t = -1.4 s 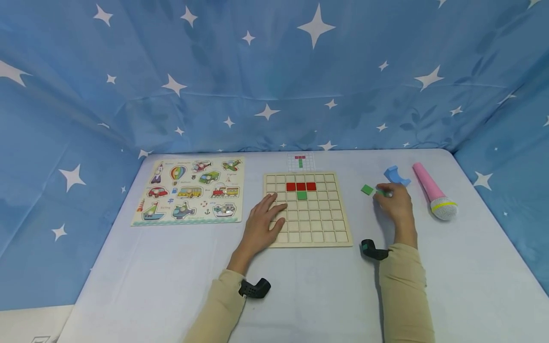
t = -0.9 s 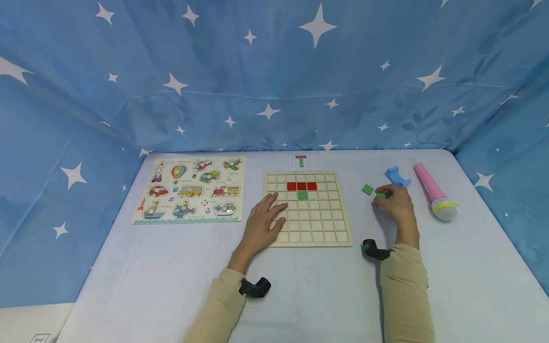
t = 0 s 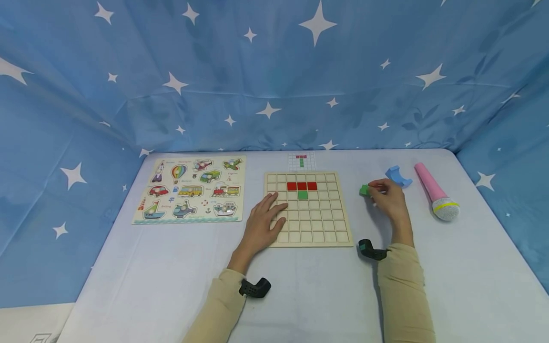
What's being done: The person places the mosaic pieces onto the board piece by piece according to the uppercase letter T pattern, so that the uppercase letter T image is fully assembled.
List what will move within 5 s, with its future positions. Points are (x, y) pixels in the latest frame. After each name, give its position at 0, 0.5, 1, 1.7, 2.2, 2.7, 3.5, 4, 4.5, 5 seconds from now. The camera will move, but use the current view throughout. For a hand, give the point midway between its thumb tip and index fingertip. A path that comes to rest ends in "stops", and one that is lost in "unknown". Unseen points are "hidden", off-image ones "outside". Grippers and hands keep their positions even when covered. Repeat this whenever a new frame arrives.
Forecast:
green square mosaic tile: (365, 191) (353, 189) (341, 189) (328, 191) (318, 194) (310, 196) (305, 201) stops
right hand: (375, 187) (364, 186) (351, 186) (337, 188) (327, 191) (319, 194) (311, 199) (310, 201) (310, 201) (320, 194)

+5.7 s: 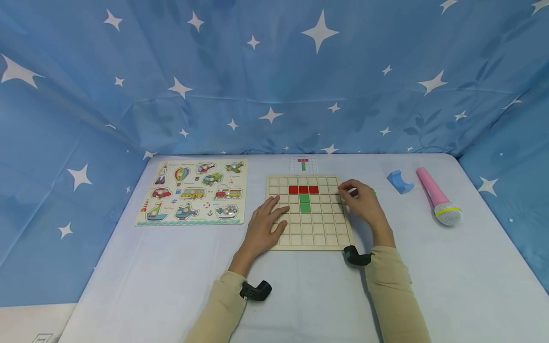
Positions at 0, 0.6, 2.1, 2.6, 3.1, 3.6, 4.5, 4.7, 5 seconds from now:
green square mosaic tile: (370, 193) (370, 193) (363, 194) (351, 193) (340, 194) (332, 196) (320, 201) (317, 203) (312, 206)
right hand: (345, 189) (368, 187) (372, 190) (360, 189) (349, 190) (339, 193) (326, 197) (323, 199) (319, 202)

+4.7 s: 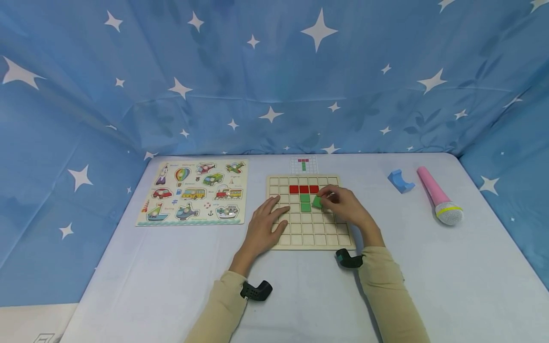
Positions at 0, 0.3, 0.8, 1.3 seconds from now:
green square mosaic tile: (317, 202) (312, 205) (308, 211) hidden
right hand: (324, 198) (319, 202) (314, 208) unknown

